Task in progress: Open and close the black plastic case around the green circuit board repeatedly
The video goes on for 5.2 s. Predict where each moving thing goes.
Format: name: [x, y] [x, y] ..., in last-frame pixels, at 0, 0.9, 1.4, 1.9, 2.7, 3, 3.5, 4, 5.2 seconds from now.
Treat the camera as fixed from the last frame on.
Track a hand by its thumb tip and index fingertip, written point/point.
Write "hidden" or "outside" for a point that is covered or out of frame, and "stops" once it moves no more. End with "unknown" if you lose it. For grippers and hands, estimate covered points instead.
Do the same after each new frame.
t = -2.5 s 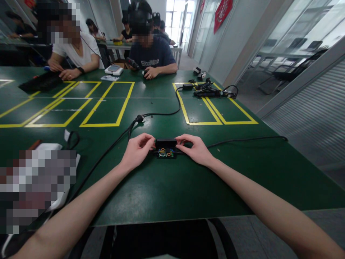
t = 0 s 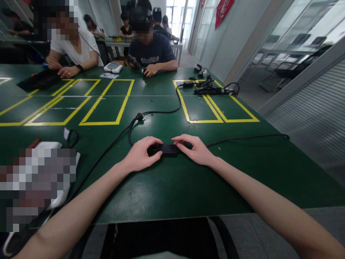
black plastic case lid: [169, 148] [169, 150] [169, 150] [169, 150] [170, 151] [170, 151] [172, 151] [172, 150] [231, 95]
black plastic case base: [169, 155] [169, 155] [169, 155] [169, 155] [170, 155] [170, 155] [172, 155] [172, 154] [227, 99]
left hand: [160, 152]/[162, 146] [160, 156]/[165, 147] [160, 155]/[165, 147] [160, 155]/[165, 149] [168, 157]/[166, 150] [169, 157]/[165, 151] [169, 157]/[165, 151] [170, 156]/[170, 146] [168, 153]/[172, 149]
right hand: [177, 145]/[170, 142] [174, 157]/[169, 149] [170, 157]/[168, 149] [169, 158]/[167, 150] [170, 158]/[168, 151] [171, 158]/[170, 152] [171, 158]/[169, 149] [172, 155]/[171, 149] [231, 98]/[244, 105]

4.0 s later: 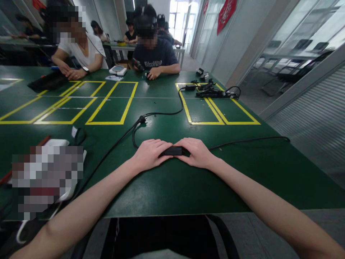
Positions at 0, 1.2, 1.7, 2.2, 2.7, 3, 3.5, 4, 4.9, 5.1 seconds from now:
black plastic case lid: [174, 150] [231, 98] [247, 117] [236, 121] [242, 120] [243, 121] hidden hidden hidden [171, 139]
black plastic case base: [174, 154] [227, 102] [246, 121] [235, 124] [236, 125] [236, 125] [236, 125] [219, 136] [175, 163] [174, 164]
green circuit board with black cables: hidden hidden hidden hidden [237, 122] [237, 122] [249, 121] [226, 130] [174, 151] [174, 151]
left hand: [173, 156]/[172, 146] [170, 153]/[174, 149] [170, 154]/[175, 152] [170, 156]/[174, 154] [171, 157]/[174, 156] [171, 157]/[175, 156] [171, 158]/[173, 158] [171, 158]/[173, 158] [172, 165]/[171, 146] [171, 164]/[172, 142]
right hand: [174, 155]/[173, 149] [232, 100]/[244, 107] [246, 118]/[255, 121] [237, 125]/[240, 122] [246, 122]/[247, 121] [237, 122]/[254, 113] [242, 121]/[249, 116] unknown

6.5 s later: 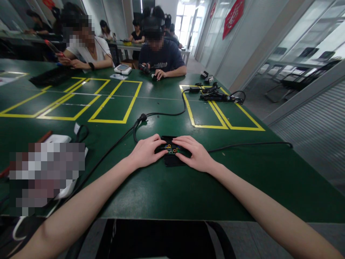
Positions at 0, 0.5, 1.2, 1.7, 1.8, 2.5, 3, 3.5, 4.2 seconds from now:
left hand: [166, 151]/[165, 144] [165, 147]/[165, 138] [164, 146]/[164, 146] [160, 148]/[162, 148] [159, 150]/[162, 151] [158, 153]/[159, 153] [159, 153]/[160, 153] [160, 151]/[158, 154] [160, 149]/[158, 152]
right hand: [177, 154]/[170, 143] [179, 165]/[182, 160] [183, 146]/[178, 146] [185, 146]/[182, 148] [185, 149]/[183, 151] [183, 150]/[181, 152] [183, 152]/[180, 153] [182, 157]/[182, 157] [181, 152]/[176, 143]

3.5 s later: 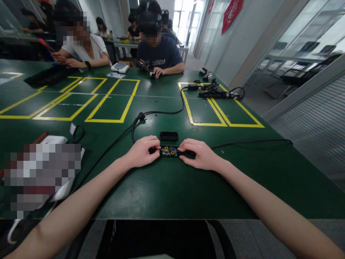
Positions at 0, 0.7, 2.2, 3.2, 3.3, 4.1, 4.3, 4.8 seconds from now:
black plastic case lid: [169, 136] [169, 136] [170, 142] [170, 145] [169, 146] [169, 149] stops
left hand: [158, 150]/[156, 154] [158, 148]/[157, 151] [159, 147]/[163, 148] [156, 149]/[155, 150] [155, 148]/[154, 149] [151, 140]/[148, 128] [123, 137]/[110, 123] [163, 156]/[161, 133]
right hand: [180, 156]/[181, 156] [180, 151]/[174, 142] [181, 143]/[173, 137] [179, 148]/[175, 143] [179, 148]/[176, 146] [177, 159]/[174, 152] stops

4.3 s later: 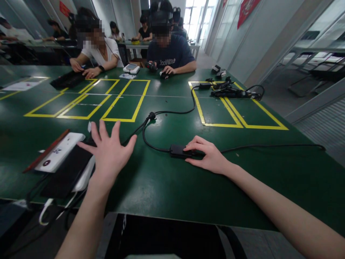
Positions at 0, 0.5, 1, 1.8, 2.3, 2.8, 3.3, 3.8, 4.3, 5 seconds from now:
black plastic case lid: [180, 150] [179, 149] [187, 152] [185, 153] [183, 151] [186, 152] [183, 149] [184, 150] [183, 150] [187, 154]
black plastic case base: [179, 156] [178, 156] [181, 156] [185, 157] [183, 155] [186, 156] [183, 153] [183, 154] [183, 154] [187, 158]
left hand: [134, 136]/[122, 122] [172, 156]/[171, 132] [182, 158]/[183, 154] [179, 154]/[181, 151] [185, 160]/[176, 152] [177, 153]/[184, 144] [181, 155]/[178, 152] [182, 155]/[181, 149] [183, 155]/[181, 149] [185, 160]/[181, 153]
right hand: [187, 159]/[183, 152] [186, 158]/[183, 152] [187, 156]/[184, 153] [188, 156]/[182, 149] [188, 156]/[183, 149] [183, 156]/[180, 148] [185, 155]/[184, 149] [184, 156]/[182, 148] [185, 156]/[182, 147] [187, 162]/[191, 157]

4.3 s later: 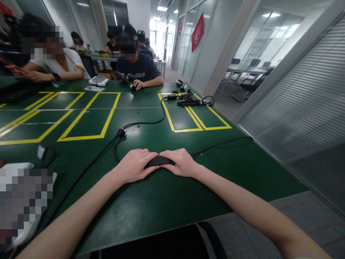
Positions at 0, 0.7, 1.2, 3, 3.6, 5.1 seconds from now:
black plastic case lid: [158, 160] [162, 163] [196, 119] hidden [217, 125] hidden
black plastic case base: [158, 164] [162, 167] [192, 123] [216, 130] stops
green circuit board with black cables: hidden hidden hidden [213, 129] hidden [223, 127]
left hand: [159, 165]/[157, 159] [161, 169]/[157, 163] [164, 167]/[169, 161] [165, 172]/[164, 171] stops
right hand: [161, 165]/[157, 157] [162, 171]/[166, 165] [197, 121]/[203, 125] unknown

